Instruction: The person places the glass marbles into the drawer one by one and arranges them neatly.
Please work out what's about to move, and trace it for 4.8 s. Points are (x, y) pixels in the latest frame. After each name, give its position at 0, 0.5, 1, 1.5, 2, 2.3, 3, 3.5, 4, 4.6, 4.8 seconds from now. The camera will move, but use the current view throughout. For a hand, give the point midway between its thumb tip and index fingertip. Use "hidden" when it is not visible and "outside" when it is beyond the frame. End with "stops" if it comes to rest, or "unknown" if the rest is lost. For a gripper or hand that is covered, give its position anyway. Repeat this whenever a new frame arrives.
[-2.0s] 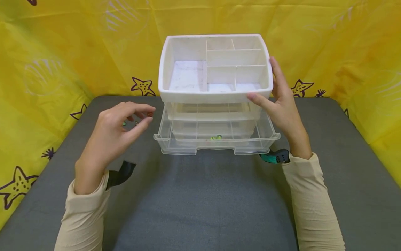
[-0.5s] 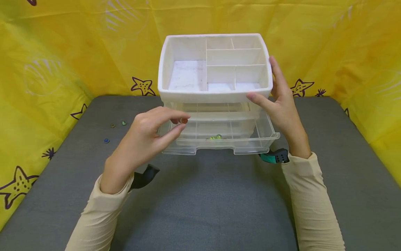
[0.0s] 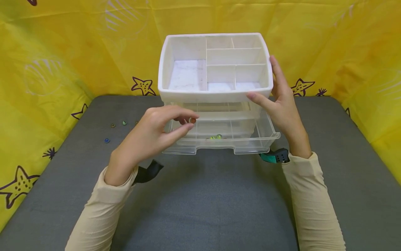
small red button-like marble: (192, 121) (197, 126) (198, 127) (203, 138) hidden hidden hidden hidden hidden hidden hidden
left hand: (193, 123) (198, 128) (198, 127) (198, 129) (197, 125) (195, 124) (184, 123) (167, 116) (148, 110) (126, 108) (125, 110)

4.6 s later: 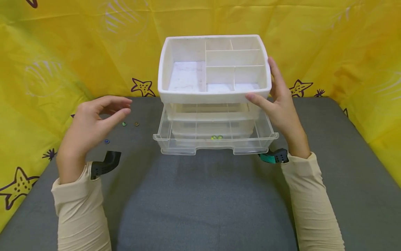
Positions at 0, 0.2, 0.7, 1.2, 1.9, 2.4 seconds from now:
left hand: (126, 109) (125, 110) (121, 112) (118, 116) (116, 124) (113, 130)

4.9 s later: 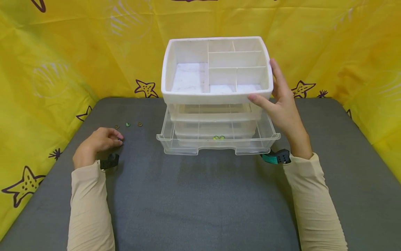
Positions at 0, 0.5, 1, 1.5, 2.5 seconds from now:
small blue button-like marble: (120, 139) (126, 132) (128, 129) (131, 125) (134, 116)
left hand: (117, 142) (125, 135) (128, 132) (129, 128) (133, 118)

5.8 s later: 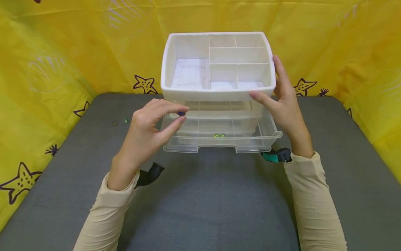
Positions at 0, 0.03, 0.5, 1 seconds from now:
small blue button-like marble: (182, 114) (183, 114) (192, 120) hidden
left hand: (183, 115) (184, 116) (194, 123) (194, 127)

